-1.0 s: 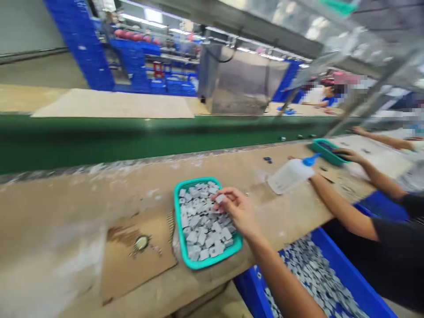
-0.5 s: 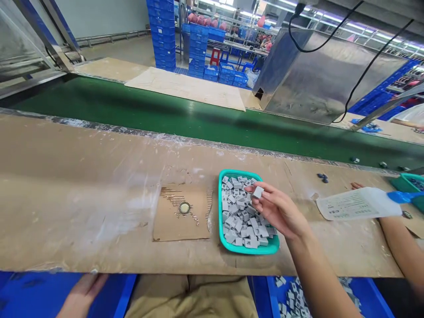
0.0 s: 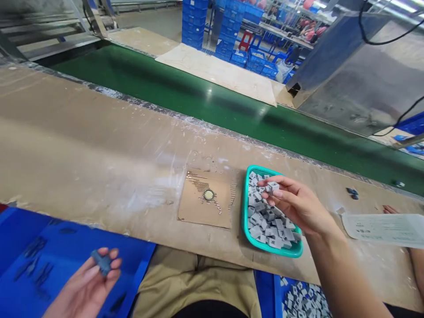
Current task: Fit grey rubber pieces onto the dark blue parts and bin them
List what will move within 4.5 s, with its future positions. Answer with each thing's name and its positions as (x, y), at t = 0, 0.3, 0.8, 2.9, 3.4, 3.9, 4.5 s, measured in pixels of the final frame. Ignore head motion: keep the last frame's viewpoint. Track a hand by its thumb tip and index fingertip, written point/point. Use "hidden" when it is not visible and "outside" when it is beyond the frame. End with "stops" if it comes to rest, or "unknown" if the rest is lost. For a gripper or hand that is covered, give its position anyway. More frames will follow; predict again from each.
grey rubber piece: (272, 187) (215, 195) (199, 197) (307, 151) stops
dark blue plastic part: (101, 262) (171, 227) (190, 220) hidden hidden hidden hidden
grey rubber piece: hidden hidden hidden hidden (262, 177) (208, 195) (214, 224)
left hand: (107, 265)/(100, 254) (170, 228)/(177, 216) (189, 223)/(194, 214) (145, 235)/(150, 237) unknown
right hand: (270, 191)/(265, 183) (224, 196)/(222, 191) (209, 198)/(206, 195) (256, 182)/(256, 180) (258, 182)/(257, 177) (214, 196)/(207, 194) (220, 217)/(218, 214)

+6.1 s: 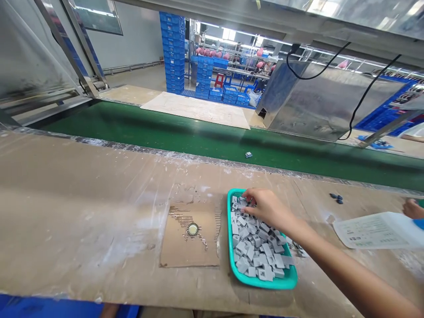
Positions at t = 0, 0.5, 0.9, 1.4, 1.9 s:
grey rubber piece: hidden (242, 209) (229, 214) (192, 229) (186, 236)
dark blue plastic part: hidden hidden hidden outside (132, 304)
right hand: (244, 209)/(244, 201) (242, 211)/(240, 208) (231, 210)/(223, 206) (195, 228)/(189, 219) (190, 237)/(189, 230)

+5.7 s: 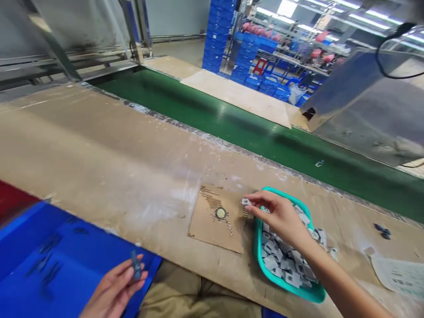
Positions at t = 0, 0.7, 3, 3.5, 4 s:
grey rubber piece: (246, 202) (225, 221) (317, 172) stops
grey rubber piece: hidden hidden (289, 202) (248, 208) (219, 214)
right hand: (247, 207)/(245, 201) (228, 225)/(226, 216) (290, 205)/(278, 194) (249, 210)/(246, 202) (225, 215)/(218, 210)

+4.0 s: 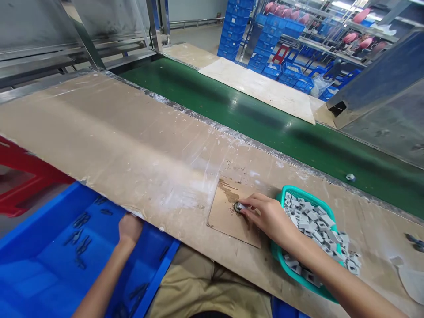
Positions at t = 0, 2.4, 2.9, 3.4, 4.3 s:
grey rubber piece: (240, 207) (356, 166) stops
grey rubber piece: hidden hidden hidden (302, 206) (239, 211)
dark blue plastic part: hidden hidden hidden (132, 233) (213, 241)
right hand: (245, 208)/(238, 203) (311, 198)/(307, 192) (299, 202)/(292, 202) (298, 206)/(292, 203) (246, 212)/(241, 207)

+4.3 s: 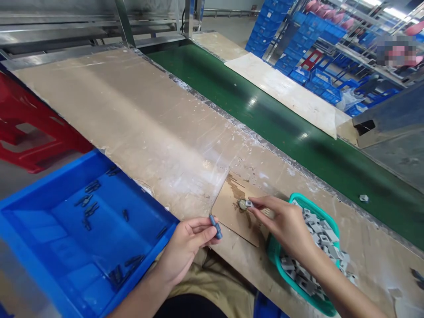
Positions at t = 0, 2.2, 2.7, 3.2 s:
grey rubber piece: (247, 204) (384, 207) stops
grey rubber piece: hidden (317, 206) (322, 205) (257, 202)
dark blue plastic part: hidden hidden (138, 191) (162, 230)
right hand: (252, 208)/(247, 203) (312, 204)/(306, 199) (314, 205)/(303, 193) (259, 202)/(248, 194)

